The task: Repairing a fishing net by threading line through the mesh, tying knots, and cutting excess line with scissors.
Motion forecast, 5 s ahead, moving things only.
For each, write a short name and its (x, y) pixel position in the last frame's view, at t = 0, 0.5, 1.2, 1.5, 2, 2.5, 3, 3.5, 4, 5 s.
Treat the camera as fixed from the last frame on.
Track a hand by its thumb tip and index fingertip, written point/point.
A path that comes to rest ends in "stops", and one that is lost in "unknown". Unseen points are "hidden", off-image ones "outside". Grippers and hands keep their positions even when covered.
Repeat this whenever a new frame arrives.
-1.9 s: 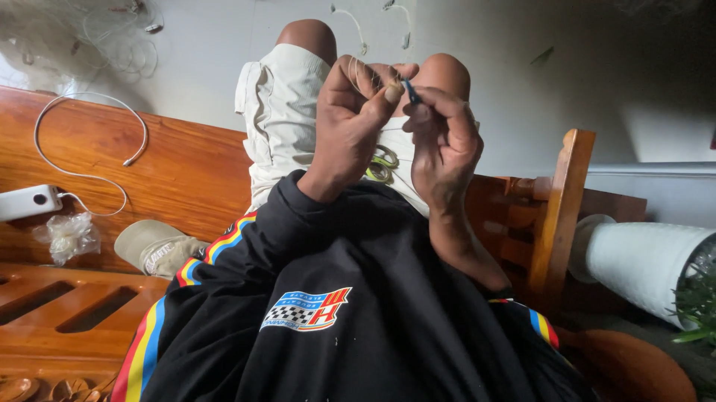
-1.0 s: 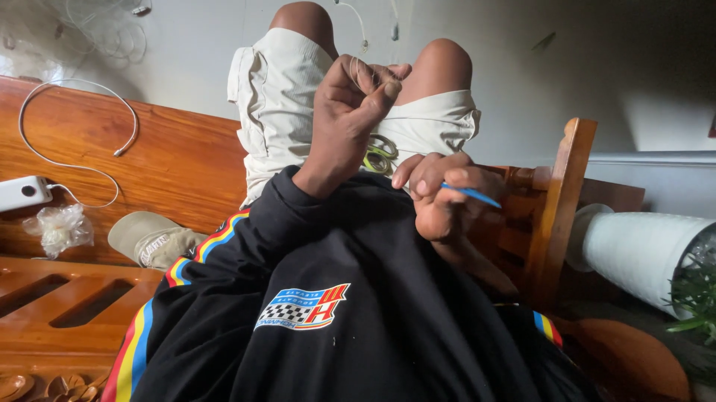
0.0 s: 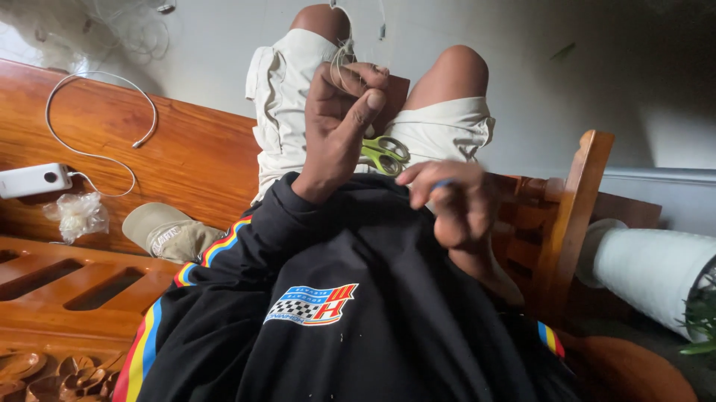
blue netting needle: (443, 184) (421, 197) (396, 66) (373, 80) (370, 77) (366, 48) (578, 34) (419, 165) (459, 166) (367, 70)
fishing net line with small weights: (345, 61) (332, 55) (326, 55) (327, 55) (326, 54) (333, 44) (321, 46) (323, 62) (323, 60) (320, 53)
left hand: (376, 95)/(357, 98) (338, 74)/(334, 88) (323, 59)/(323, 92) (325, 63)/(325, 92) (329, 63)/(329, 92) (345, 52)/(337, 83) (328, 58)/(331, 70) (356, 71)/(330, 96) (334, 92)/(320, 97) (327, 64)/(322, 90)
right hand: (441, 190)/(419, 198) (436, 177)/(416, 156) (409, 68)/(409, 53) (386, 79)/(383, 64) (384, 79)/(376, 60) (358, 55)/(354, 35) (580, 42)/(589, 7) (414, 177)/(407, 174) (446, 176)/(425, 188) (377, 67)/(374, 50)

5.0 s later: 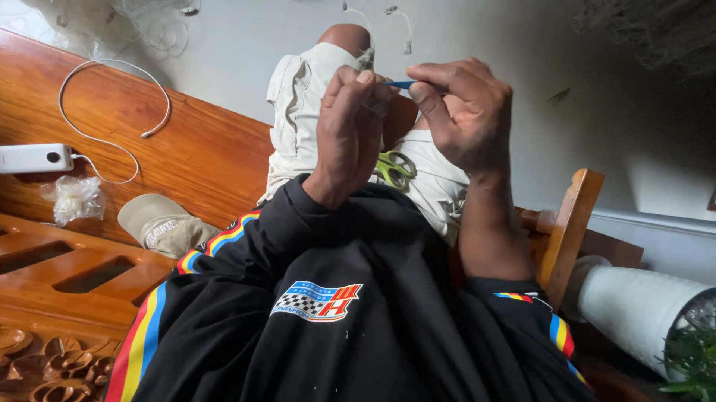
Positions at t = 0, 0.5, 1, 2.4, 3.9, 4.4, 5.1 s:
blue netting needle: (404, 85) (461, 87) (528, 198) (423, 93) (496, 101) (546, 165) (421, 137)
fishing net line with small weights: (365, 65) (380, 68) (372, 78) (377, 71) (415, 86) (407, 81) (382, 71)
left hand: (369, 76)/(361, 98) (387, 75)/(382, 101) (377, 92)/(369, 111) (405, 106)/(376, 106) (443, 110)/(413, 119) (432, 109)/(408, 107) (403, 87)/(389, 94)
right hand: (415, 83)/(412, 69) (457, 90)/(457, 70) (511, 205)/(506, 189) (434, 100)/(432, 96) (501, 101)/(493, 93) (572, 201)/(573, 177) (432, 141)/(419, 131)

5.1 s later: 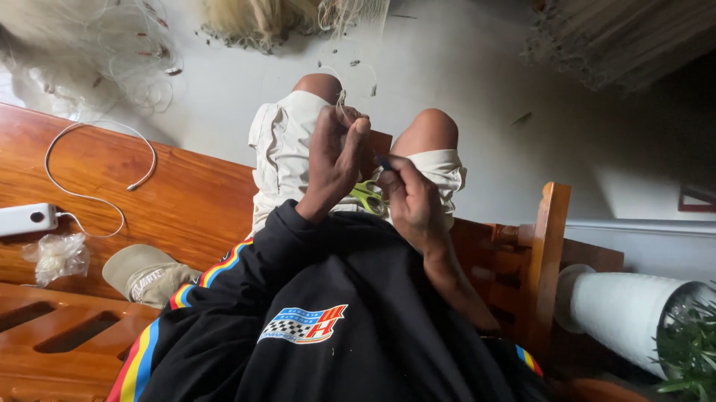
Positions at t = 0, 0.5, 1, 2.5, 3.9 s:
blue netting needle: (385, 163) (406, 159) (399, 172) (385, 138) (397, 195)
fishing net line with small weights: (343, 109) (354, 113) (345, 107) (352, 123) (333, 112)
left hand: (364, 122)/(353, 128) (362, 121)/(367, 128) (354, 115)/(358, 124) (371, 132)/(360, 133) (352, 126)/(333, 137)
right hand: (395, 165)/(383, 158) (409, 162)/(401, 164) (405, 174)/(407, 159) (392, 146)/(395, 129) (381, 187)/(376, 182)

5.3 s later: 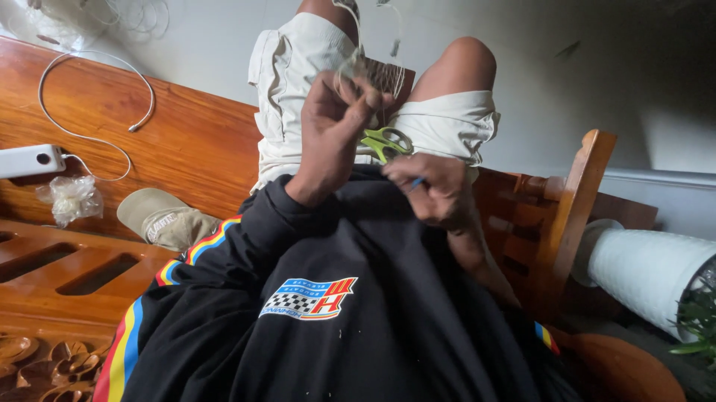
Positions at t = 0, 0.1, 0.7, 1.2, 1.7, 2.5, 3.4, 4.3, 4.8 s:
blue netting needle: (416, 183) (444, 166) (471, 154) (394, 136) (674, 82) (423, 66) (384, 42) (438, 53) (499, 28)
fishing net line with small weights: (360, 69) (361, 64) (374, 54) (382, 45) (349, 38) (346, 43) (353, 35) (346, 45) (349, 49)
left hand: (373, 95)/(349, 102) (371, 84)/(351, 86) (400, 58)/(404, 56) (407, 60)/(406, 49) (372, 44)/(374, 60) (362, 59)/(360, 67) (371, 42)/(365, 66) (364, 60)/(369, 63) (363, 62)/(371, 62)
right hand: (397, 167)/(388, 166) (415, 157)/(406, 153) (442, 141)/(431, 134) (375, 137)/(373, 116) outside/(699, 59) (429, 66)/(428, 52) (388, 53)/(384, 15) (444, 81)/(439, 51) (470, 14)/(468, 38)

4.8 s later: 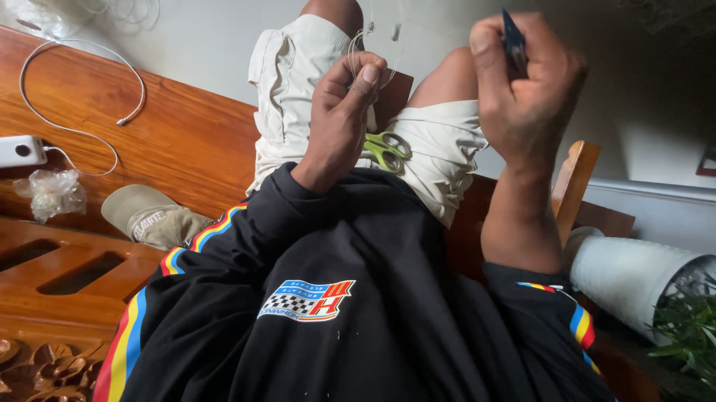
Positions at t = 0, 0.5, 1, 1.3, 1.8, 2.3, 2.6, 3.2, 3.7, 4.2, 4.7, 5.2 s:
blue netting needle: (514, 42) (446, 188) (428, 199) (417, 158) (402, 77) (396, 73) (395, 72) (489, 98) (464, 188) (453, 197) (444, 110) (394, 67)
fishing net line with small weights: (361, 54) (362, 58) (367, 63) (362, 63) (354, 52) (361, 55) (371, 57) (365, 62) (369, 67) (363, 65) (357, 58) (351, 56)
left hand: (374, 68)/(382, 67) (366, 69)/(371, 77) (382, 85)/(388, 84) (381, 79)/(377, 88) (365, 59)/(361, 87) (376, 58)/(376, 82) (386, 64)/(381, 83) (365, 74)/(379, 80) (368, 73)/(377, 90) (394, 70)/(383, 94) (367, 72)/(368, 88) (358, 65)/(361, 91)
right hand: (487, 27)/(481, 50) (417, 171)/(412, 175) (394, 189)/(390, 180) (422, 167)/(414, 160) (419, 72)/(425, 76) (419, 69)/(421, 72) (398, 75)/(392, 53) (465, 114)/(483, 80) (434, 174)/(432, 170) (419, 179)/(417, 180) (443, 128)/(431, 113) (414, 55)/(412, 51)

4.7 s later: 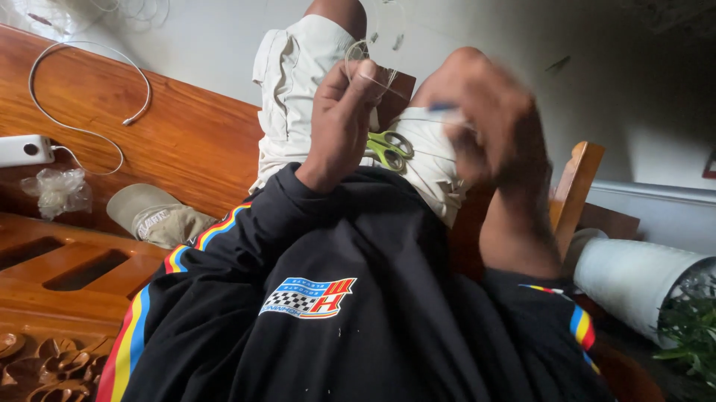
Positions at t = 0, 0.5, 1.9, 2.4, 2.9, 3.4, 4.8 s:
blue netting needle: (444, 108) (396, 67) (463, 103) (433, 168) (447, 199) (460, 187) (367, 86)
fishing net line with small weights: (359, 58) (354, 56) (370, 56) (379, 62) (377, 73) (387, 80) (349, 29)
left hand: (369, 72)/(370, 88) (361, 65)/(363, 91) (368, 59)/(394, 76) (378, 64)/(391, 86) (404, 78)/(390, 103) (405, 155)/(405, 83) (333, 48)/(333, 47)
right hand: (443, 126)/(432, 112) (415, 56)/(414, 52) (456, 118)/(449, 107) (415, 167)/(408, 163) (417, 180)/(406, 178) (431, 179)/(424, 164) (390, 159)/(385, 142)

